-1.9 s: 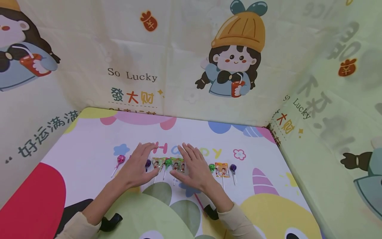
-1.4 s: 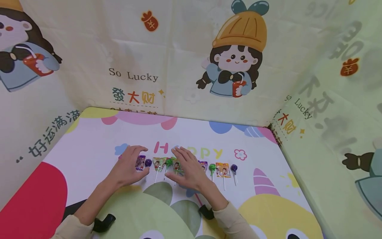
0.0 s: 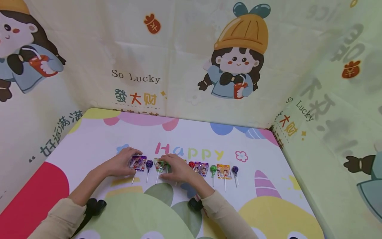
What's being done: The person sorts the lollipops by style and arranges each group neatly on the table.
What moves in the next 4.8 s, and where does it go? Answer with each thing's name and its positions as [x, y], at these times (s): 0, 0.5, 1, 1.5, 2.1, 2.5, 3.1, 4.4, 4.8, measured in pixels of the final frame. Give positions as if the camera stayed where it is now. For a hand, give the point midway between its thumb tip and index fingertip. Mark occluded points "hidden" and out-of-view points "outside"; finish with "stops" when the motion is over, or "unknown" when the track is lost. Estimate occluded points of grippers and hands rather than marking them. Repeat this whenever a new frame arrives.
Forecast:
purple flat-wrapped lollipop: [139, 163] [139, 162] [139, 162] [140, 162] [141, 161] [140, 157] [142, 141] [147, 135] [147, 135]
left hand: [137, 165] [137, 167] [137, 166] [138, 166] [139, 165] [139, 161] [140, 145] [145, 136] [146, 138]

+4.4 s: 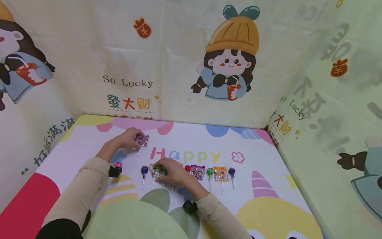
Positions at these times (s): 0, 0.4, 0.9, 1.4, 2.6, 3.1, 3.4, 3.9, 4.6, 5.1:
green flat-wrapped lollipop: [156, 170] [156, 170] [156, 170] [157, 169] [155, 142] stops
right hand: [153, 175] [153, 176] [153, 175] [153, 174] [152, 145] [151, 144] [152, 143] [154, 143] [157, 152] [165, 165]

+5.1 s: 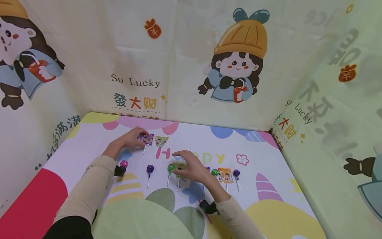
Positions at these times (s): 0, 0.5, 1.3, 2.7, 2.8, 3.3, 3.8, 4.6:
green flat-wrapped lollipop: [181, 169] [181, 170] [182, 172] [183, 165] [183, 162] [181, 153] [179, 148] [176, 144]
right hand: [171, 165] [177, 172] [179, 175] [180, 167] [180, 164] [177, 154] [175, 150] [173, 146]

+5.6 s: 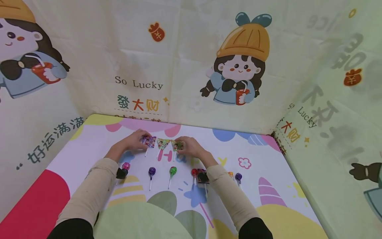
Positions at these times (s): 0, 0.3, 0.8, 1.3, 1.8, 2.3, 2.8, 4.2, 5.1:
right hand: [175, 147] [176, 148] [180, 151] [182, 157] [186, 161] [192, 166] [199, 170] [203, 180] [203, 179]

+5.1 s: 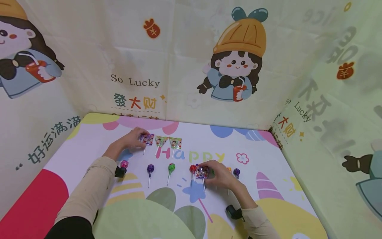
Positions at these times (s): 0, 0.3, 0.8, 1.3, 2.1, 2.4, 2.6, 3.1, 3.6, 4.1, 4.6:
purple flat-wrapped lollipop: [202, 172] [203, 169] [203, 161] [199, 155] [193, 147] [191, 146] stops
right hand: [202, 175] [203, 172] [203, 164] [199, 158] [192, 150] [190, 148] stops

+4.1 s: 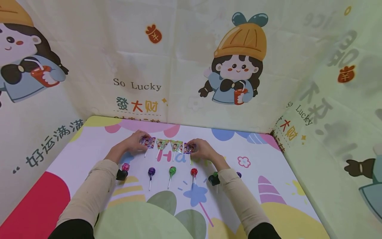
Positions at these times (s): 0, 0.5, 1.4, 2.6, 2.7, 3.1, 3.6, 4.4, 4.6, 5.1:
right hand: [188, 151] [190, 151] [196, 155] [206, 166] [207, 166] [213, 169] [220, 173] [228, 181] stops

